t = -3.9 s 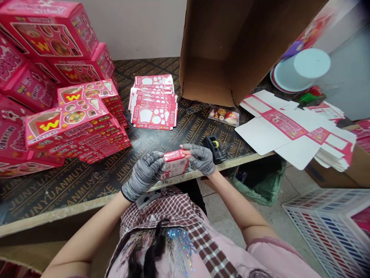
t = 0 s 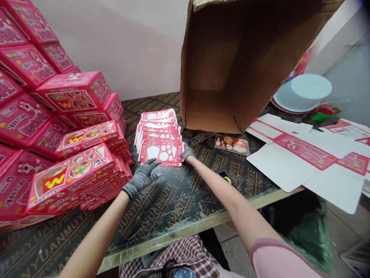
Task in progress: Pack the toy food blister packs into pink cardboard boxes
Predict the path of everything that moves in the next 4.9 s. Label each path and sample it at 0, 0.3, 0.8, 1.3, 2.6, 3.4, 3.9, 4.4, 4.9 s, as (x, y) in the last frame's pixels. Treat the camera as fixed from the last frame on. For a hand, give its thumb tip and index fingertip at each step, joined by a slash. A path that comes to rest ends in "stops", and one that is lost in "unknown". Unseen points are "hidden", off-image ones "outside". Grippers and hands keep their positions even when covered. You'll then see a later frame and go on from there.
small pink toy food box: (162, 153) (172, 154) (173, 165) (178, 182) (160, 175) (160, 191) (154, 223) (154, 212) (174, 193)
flat pink box blank: hidden (163, 157) (149, 167) (160, 157) stops
toy food blister pack: (232, 144) (232, 144) (232, 144) (232, 144) (227, 151) (208, 178) (205, 239) (184, 196) (169, 161)
left hand: (160, 173)/(160, 162) (171, 166)/(168, 151) (172, 159)/(170, 151) (174, 164)/(173, 162) (170, 180)/(167, 158) (171, 205)/(160, 176) (162, 242)/(169, 215) (170, 232)/(163, 195) (162, 211)/(160, 190)
right hand: (180, 154)/(183, 143) (192, 155)/(192, 143) (194, 157)/(191, 151) (195, 162)/(193, 151) (223, 142)/(225, 131) (212, 175)/(203, 156) (194, 228)/(187, 220) (178, 206)/(173, 179) (181, 204)/(181, 197)

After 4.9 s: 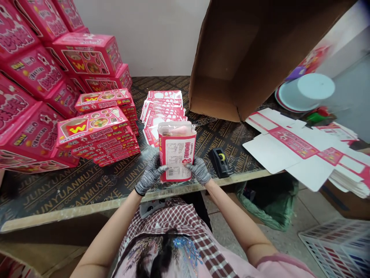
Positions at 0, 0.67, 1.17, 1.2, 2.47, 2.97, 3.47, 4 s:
small pink toy food box: (177, 154) (173, 160) (172, 166) (172, 166) (186, 162) stops
right hand: (182, 165)/(181, 162) (182, 148)/(183, 140) (188, 150)/(180, 152) (188, 150)/(180, 152) (224, 167)/(227, 169) (227, 175)/(227, 178) (230, 173)/(230, 177) (233, 175)/(227, 174)

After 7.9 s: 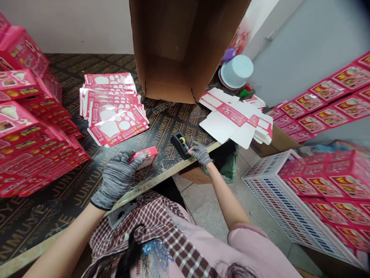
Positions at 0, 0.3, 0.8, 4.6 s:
small pink toy food box: (144, 158) (141, 158) (152, 161) outside
large pink and white display box: (231, 116) (231, 116) (231, 116) (191, 128)
left hand: (134, 161)/(141, 153) (132, 160)/(141, 152) (143, 161)/(150, 153) (96, 139)/(101, 127)
right hand: (187, 152)/(189, 152) (193, 151)/(193, 152) (191, 154)/(186, 155) (226, 161)/(225, 154)

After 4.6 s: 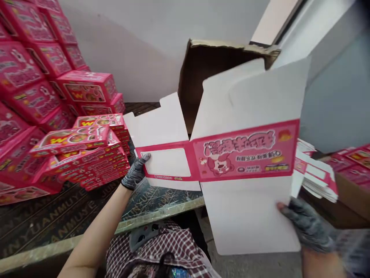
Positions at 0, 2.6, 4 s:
large pink and white display box: (220, 158) (166, 176) (165, 180)
left hand: (150, 155)/(151, 148) (148, 158)/(149, 150) (154, 195)/(158, 186)
right hand: (260, 200)/(259, 193) (174, 150)/(172, 145) (171, 173)/(164, 151)

